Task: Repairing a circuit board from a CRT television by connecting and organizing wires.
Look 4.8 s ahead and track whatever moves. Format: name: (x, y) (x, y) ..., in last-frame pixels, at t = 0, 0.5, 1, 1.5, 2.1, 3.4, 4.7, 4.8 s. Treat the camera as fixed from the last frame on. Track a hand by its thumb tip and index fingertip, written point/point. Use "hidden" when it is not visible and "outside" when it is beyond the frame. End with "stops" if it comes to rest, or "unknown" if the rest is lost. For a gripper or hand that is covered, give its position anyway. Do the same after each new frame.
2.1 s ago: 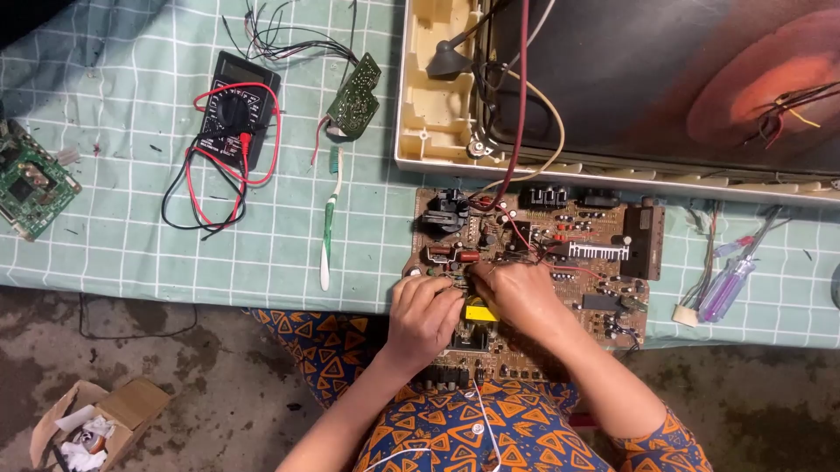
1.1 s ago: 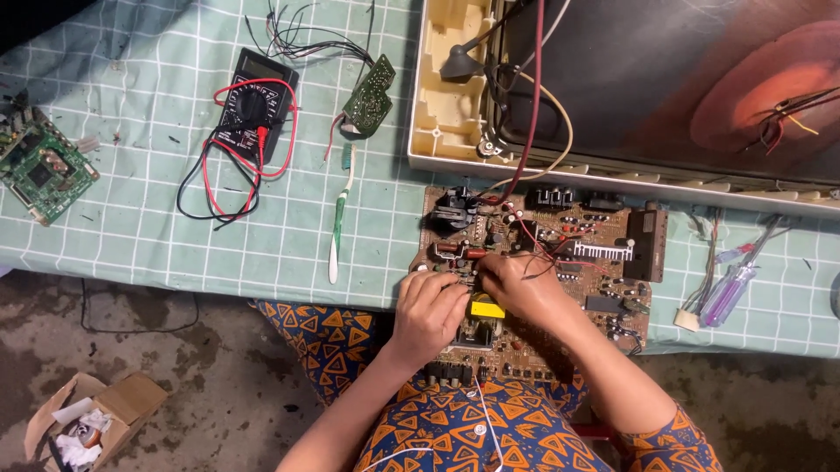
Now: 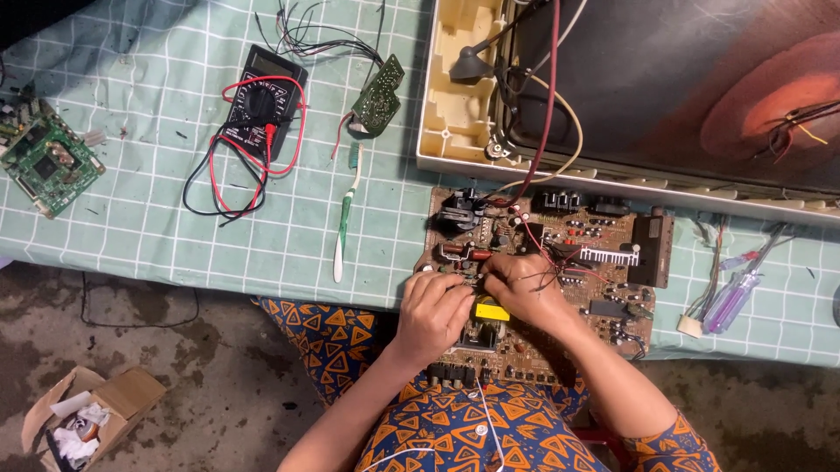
left hand: (473, 295)/(469, 291) (473, 296)/(469, 289) (472, 295)/(469, 291) (473, 295)/(470, 291) (471, 294)/(468, 290) (478, 296)/(474, 292) (512, 315)/(479, 280) (517, 314)/(480, 280)
right hand: (484, 284)/(489, 284) (487, 279)/(488, 282) (486, 278)/(487, 279) (487, 276)/(486, 277) (506, 272)/(496, 272) (553, 287)/(554, 288) (552, 313)/(549, 310) (555, 316)/(552, 312)

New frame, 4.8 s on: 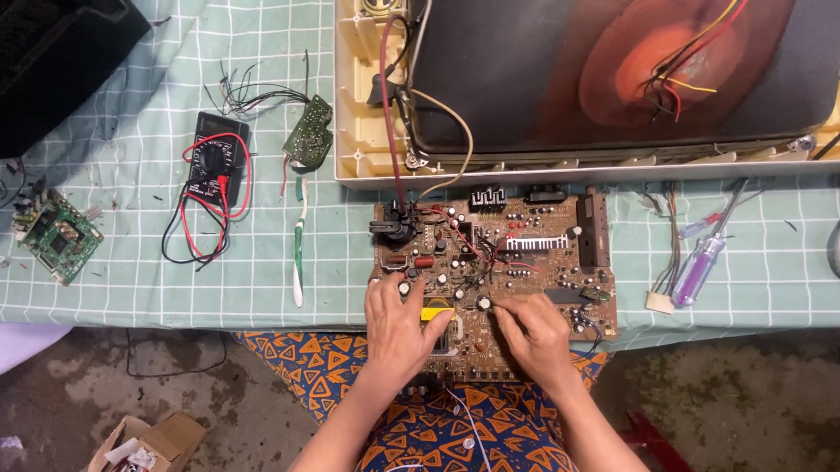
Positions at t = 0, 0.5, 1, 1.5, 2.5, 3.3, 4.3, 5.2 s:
left hand: (449, 311)/(423, 284) (452, 309)/(433, 275) (442, 308)/(425, 276) (438, 314)/(429, 288) (435, 308)/(428, 292) (433, 310)/(427, 296) (433, 315)/(428, 297) (477, 285)/(480, 266)
right hand: (498, 308)/(494, 305) (495, 320)/(496, 316) (501, 326)/(498, 321) (502, 319)/(501, 316) (498, 315)/(498, 312) (498, 314)/(497, 311) (497, 322)/(495, 315) (494, 288)/(507, 255)

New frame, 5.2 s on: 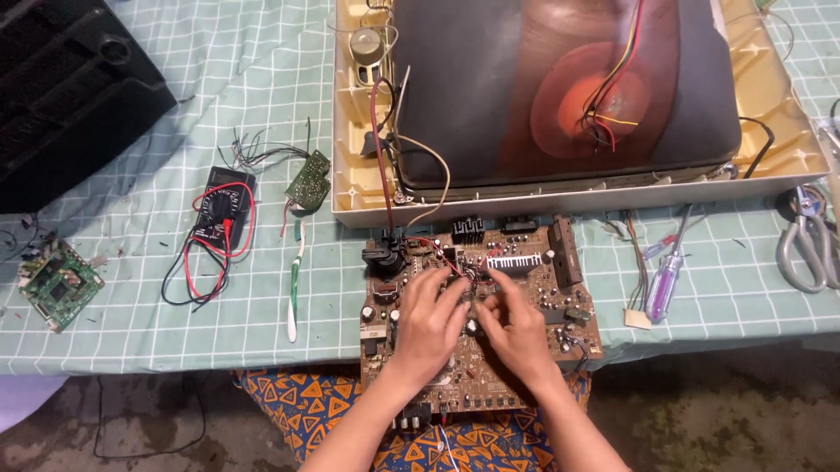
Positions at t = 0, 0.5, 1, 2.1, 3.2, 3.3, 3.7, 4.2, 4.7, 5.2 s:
thin red and black wires: (462, 273) (468, 275) (468, 273) (466, 277) (472, 289) (467, 291) (467, 289) (467, 287) (467, 293) (477, 294)
left hand: (463, 300)/(465, 280) (446, 292)/(457, 273) (448, 283)/(457, 280) (412, 397)/(404, 317) (478, 313)/(485, 301) stops
right hand: (480, 307)/(489, 271) (478, 303)/(472, 294) (505, 302)/(501, 288) (508, 318)/(505, 307) (498, 330)/(495, 319) (496, 325)/(498, 307) (494, 323)/(495, 311) (496, 326)/(493, 327) (488, 321)/(488, 308) (495, 318)/(489, 316)

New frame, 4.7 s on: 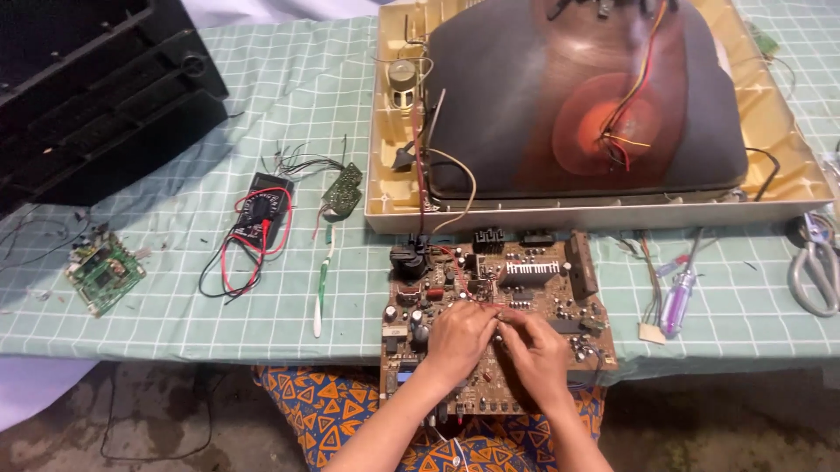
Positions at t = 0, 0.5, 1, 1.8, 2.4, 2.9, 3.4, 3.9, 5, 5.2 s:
thin red and black wires: (486, 299) (494, 302) (492, 300) (488, 297) (503, 297) (503, 298) (506, 304) (486, 289) stops
left hand: (495, 322)/(497, 312) (496, 324)/(498, 311) (494, 322)/(495, 316) (493, 318)/(489, 327) (497, 319)/(501, 295) (500, 314)/(505, 303) (499, 314)/(499, 308) (467, 309)/(462, 300) (322, 155)/(312, 149) (293, 141)/(285, 130)
right hand: (506, 327)/(505, 314) (511, 326)/(506, 324) (513, 329)/(506, 330) (499, 327)/(499, 314) (527, 315)/(522, 308) (519, 314)/(519, 310) (537, 313)/(537, 316) (543, 312)/(540, 318) (553, 347)/(553, 348) (533, 345)/(533, 343)

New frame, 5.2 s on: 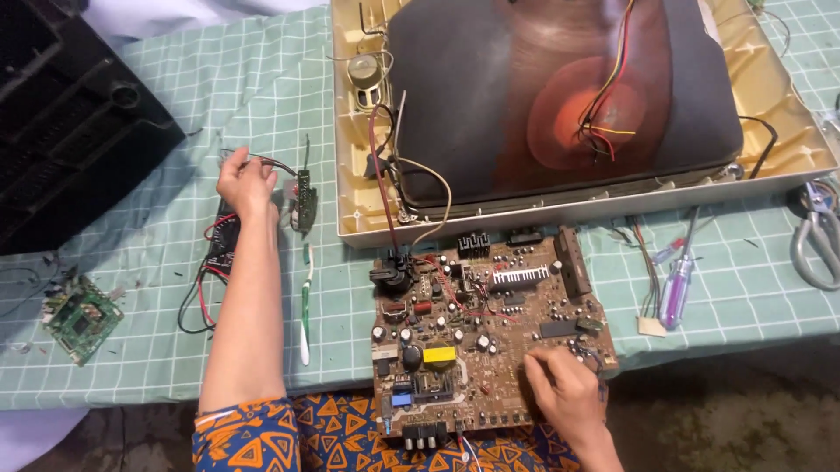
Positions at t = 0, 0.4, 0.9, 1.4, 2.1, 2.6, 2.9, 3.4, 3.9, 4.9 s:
small green circuit board with wire bundle: (304, 203) (266, 202) (254, 265) (454, 469) (503, 427) (533, 419) (586, 415) (624, 411) (651, 409) (664, 362)
thin red and black wires: (475, 300) (475, 300) (475, 300) (475, 300) (475, 300) (475, 300) (464, 302) (453, 300) (451, 277) (464, 264)
left hand: (255, 161)/(245, 149) (210, 166)/(182, 147) (185, 224)/(144, 189) outside/(400, 412) (462, 399)/(459, 364) (458, 372)/(458, 338) (458, 332)/(463, 307) (431, 313)/(453, 303) (426, 286)/(429, 274) (447, 266)/(441, 234)
right hand: (529, 360)/(529, 357) (524, 370)/(526, 363) (487, 389)/(486, 386) (468, 467)/(445, 419) (514, 421)/(503, 383) (546, 409)/(544, 399) (610, 420)/(613, 404) (669, 410)/(665, 393) (686, 397)/(698, 397) (716, 359)/(725, 344)

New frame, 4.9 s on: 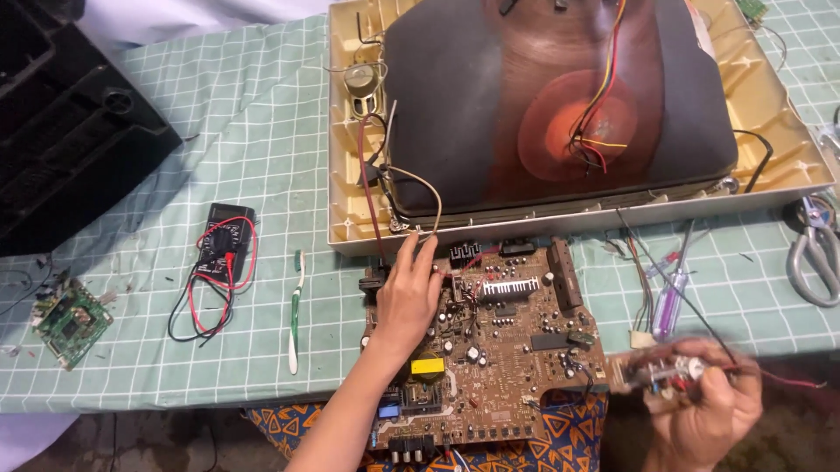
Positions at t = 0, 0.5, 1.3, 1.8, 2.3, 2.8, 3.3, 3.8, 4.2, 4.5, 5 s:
small green circuit board with wire bundle: (656, 372) (620, 358) (610, 370) (593, 378) (516, 397) (516, 420) (505, 410) (502, 414) (503, 415) (500, 415) (495, 410)
left hand: (438, 272)/(432, 240) (461, 327)/(465, 281) (499, 309)/(488, 251) (484, 303)/(474, 262) (497, 352)/(512, 366) (499, 351)/(503, 365) (500, 356)/(503, 368) (477, 339)/(485, 343) (493, 351)/(494, 352) (490, 348)/(492, 357) (476, 342)/(479, 347)
right hand: (708, 370)/(716, 355) (656, 354)/(665, 349) (639, 367)/(645, 359) (624, 375)/(626, 361) (543, 394)/(561, 352) (533, 372)/(532, 341) (516, 348)/(507, 343) (514, 344)/(507, 339) (509, 343)/(503, 352) (505, 349)/(503, 364) (517, 346)/(504, 342)

